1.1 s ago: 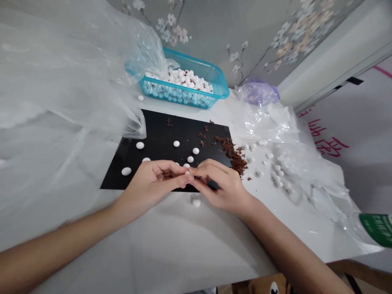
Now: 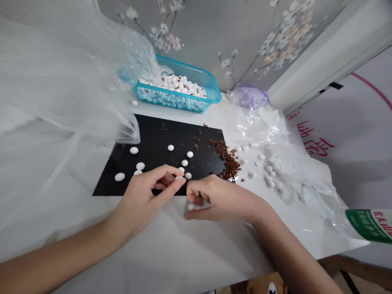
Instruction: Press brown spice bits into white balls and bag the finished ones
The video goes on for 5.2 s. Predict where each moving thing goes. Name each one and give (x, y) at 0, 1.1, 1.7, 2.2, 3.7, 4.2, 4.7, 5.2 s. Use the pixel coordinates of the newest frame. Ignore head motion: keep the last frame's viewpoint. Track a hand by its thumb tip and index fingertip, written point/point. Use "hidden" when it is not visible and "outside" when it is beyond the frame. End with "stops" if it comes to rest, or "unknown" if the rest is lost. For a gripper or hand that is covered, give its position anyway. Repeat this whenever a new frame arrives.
white ball: (179, 178) (182, 178) (183, 181) (183, 182) (186, 185) (184, 181) stops
left hand: (184, 182)/(183, 182) (184, 183)/(180, 180) (186, 185)/(182, 184) (185, 185)/(182, 185) (185, 191)/(185, 187) (186, 187)/(184, 184) stops
right hand: (191, 220)/(198, 208) (221, 150)/(220, 148) (222, 151)/(222, 149) (229, 146)/(228, 149) (192, 178)/(196, 183) (193, 178)/(195, 184) (190, 178)/(194, 184) (188, 177)/(192, 183)

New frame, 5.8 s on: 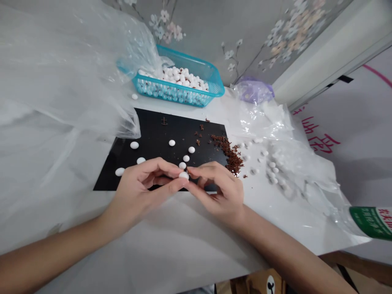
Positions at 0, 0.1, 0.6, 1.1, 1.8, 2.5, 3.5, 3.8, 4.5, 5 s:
white ball: (184, 176) (184, 176) (185, 176) (173, 162) (179, 154) stops
white ball: (138, 168) (138, 168) (138, 168) (138, 168) (170, 165) (177, 168) (181, 174) (181, 175) (180, 177) (173, 158)
left hand: (184, 181)/(180, 178) (185, 182)/(181, 179) (186, 180)/(183, 180) (172, 168)/(173, 158) (168, 167)/(166, 165) (178, 175)/(179, 168) (180, 179)/(183, 174) (179, 182)/(182, 176) (179, 182)/(179, 181) (173, 164)/(172, 159)
right hand: (187, 184)/(185, 176) (188, 185)/(186, 179) (196, 182)/(197, 175) (232, 162)/(233, 164) (232, 151)/(233, 155) (193, 169)/(189, 167) (191, 175)/(190, 175) (189, 176)/(190, 175) (186, 179)/(190, 175) (210, 153)/(213, 151)

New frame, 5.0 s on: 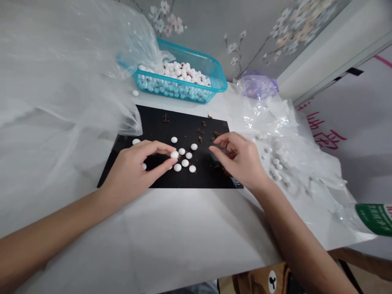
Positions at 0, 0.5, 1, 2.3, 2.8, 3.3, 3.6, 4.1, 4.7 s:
white ball: hidden (114, 194) (114, 194) (114, 194) (114, 194) (139, 181) (177, 179) (181, 173) (180, 172)
white ball: hidden (159, 148) hidden (133, 143) stops
left hand: (175, 161)/(174, 155) (156, 136)/(162, 143) (165, 180)/(141, 181) (197, 192)/(194, 193) unknown
right hand: (212, 150)/(215, 148) (218, 147)/(217, 151) (212, 151)/(210, 155) (202, 174)/(205, 166) (255, 124)/(253, 125) (266, 138)/(264, 138) (267, 124)/(263, 126) (196, 165)/(192, 167) (192, 168)/(186, 172)

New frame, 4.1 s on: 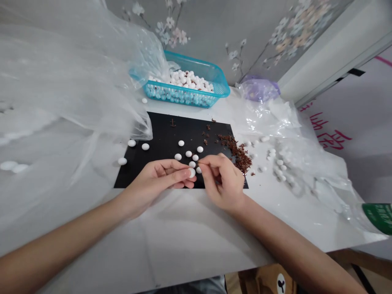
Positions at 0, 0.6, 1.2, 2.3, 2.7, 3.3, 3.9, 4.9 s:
white ball: (191, 172) (191, 171) (188, 169) (172, 152) stops
white ball: (122, 161) (122, 161) (122, 161) hidden hidden (127, 159) (190, 177) (190, 177)
left hand: (193, 171)/(193, 173) (192, 168)/(193, 174) (189, 167)/(188, 173) (173, 157)/(175, 153) (168, 159)/(170, 149) (135, 162)/(139, 163) (191, 174)/(194, 174) (190, 177)/(191, 177)
right hand: (204, 165)/(201, 167) (200, 168)/(195, 172) (193, 173)/(190, 169) (241, 155)/(233, 157) (235, 156)/(234, 158) (229, 147)/(227, 149) (207, 166)/(203, 167) (198, 183)/(194, 175)

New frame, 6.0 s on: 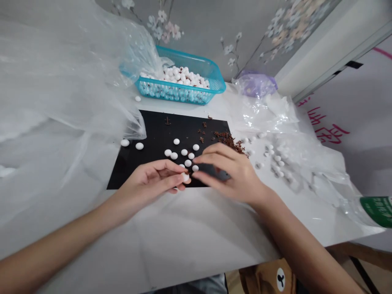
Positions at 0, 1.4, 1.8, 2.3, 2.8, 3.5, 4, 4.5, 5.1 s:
white ball: (186, 177) (160, 168) stops
white ball: (125, 143) (125, 143) (137, 146) (150, 150) (164, 154) (165, 156) (184, 176) stops
white ball: (140, 145) (140, 145) (140, 145) (150, 145) hidden hidden (156, 148) stops
left hand: (187, 177)/(185, 176) (135, 141)/(132, 146) (123, 141)/(131, 141) (151, 148)/(152, 145) (162, 159)/(164, 155) (165, 160)/(167, 155) (187, 178)/(187, 171) (187, 180)/(186, 179) (187, 180)/(186, 180)
right hand: (200, 169)/(196, 163) (226, 142)/(224, 143) (230, 142)/(228, 144) (233, 144)/(229, 147) (228, 140)/(228, 141) (210, 145)/(206, 149) (195, 166)/(196, 168) (191, 173)/(191, 176) (189, 184)/(188, 177)

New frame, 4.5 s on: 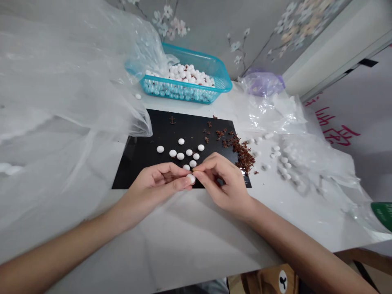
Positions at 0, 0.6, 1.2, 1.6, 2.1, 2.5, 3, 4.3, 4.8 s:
white ball: (191, 179) (191, 179) (189, 180) (181, 169) (153, 169) (153, 169) hidden hidden hidden
white ball: (160, 149) (160, 149) (160, 149) (160, 149) (161, 148) (162, 147) (187, 171) (189, 179) (190, 182)
left hand: (193, 181)/(192, 179) (193, 181)/(192, 181) (191, 182)/(191, 182) (180, 172)/(177, 169) (160, 152)/(162, 148) (162, 150)/(165, 146) (188, 173)/(187, 166) (190, 181)/(191, 177) (192, 186)/(194, 184)
right hand: (198, 174)/(197, 177) (195, 185)/(195, 178) (193, 187)/(191, 185) (224, 151)/(221, 148) (230, 146)/(225, 148) (231, 138)/(229, 137) (205, 165)/(207, 169) (194, 177)/(201, 180) (193, 186)/(202, 182)

